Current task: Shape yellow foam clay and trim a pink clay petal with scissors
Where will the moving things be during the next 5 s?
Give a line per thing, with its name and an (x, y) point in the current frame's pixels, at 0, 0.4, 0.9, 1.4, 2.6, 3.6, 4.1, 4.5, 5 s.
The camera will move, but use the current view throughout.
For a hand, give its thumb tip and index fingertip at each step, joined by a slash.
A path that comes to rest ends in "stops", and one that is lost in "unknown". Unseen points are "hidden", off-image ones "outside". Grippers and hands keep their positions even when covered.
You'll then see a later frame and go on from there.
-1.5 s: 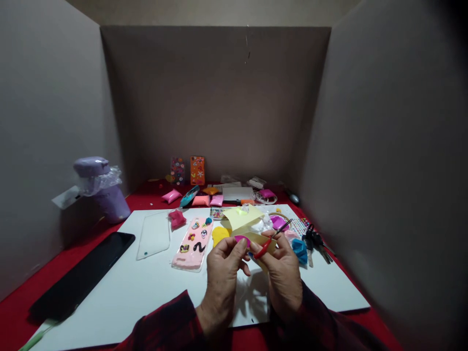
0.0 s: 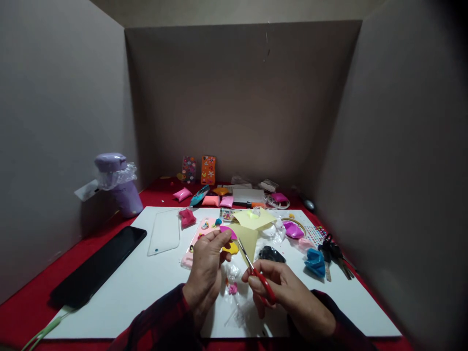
right hand: (247, 276)/(244, 285) (249, 275)/(246, 283) (249, 272)/(243, 282) (252, 271)/(243, 280) (243, 283)/(239, 278) (244, 288)/(240, 278) (244, 286)/(240, 278) (241, 284)/(239, 278) (239, 286)/(239, 278)

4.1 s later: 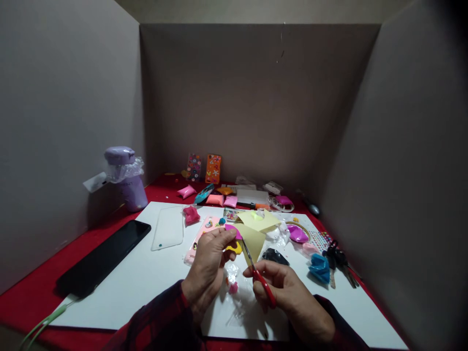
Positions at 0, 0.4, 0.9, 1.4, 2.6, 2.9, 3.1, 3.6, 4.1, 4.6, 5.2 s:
right hand: (251, 286)/(245, 278) (248, 284)/(245, 278) (246, 286)/(244, 278) (247, 285)/(244, 277) (246, 286)/(246, 276) (247, 281)/(246, 273) (248, 276)/(246, 269) (242, 274)/(243, 270) stops

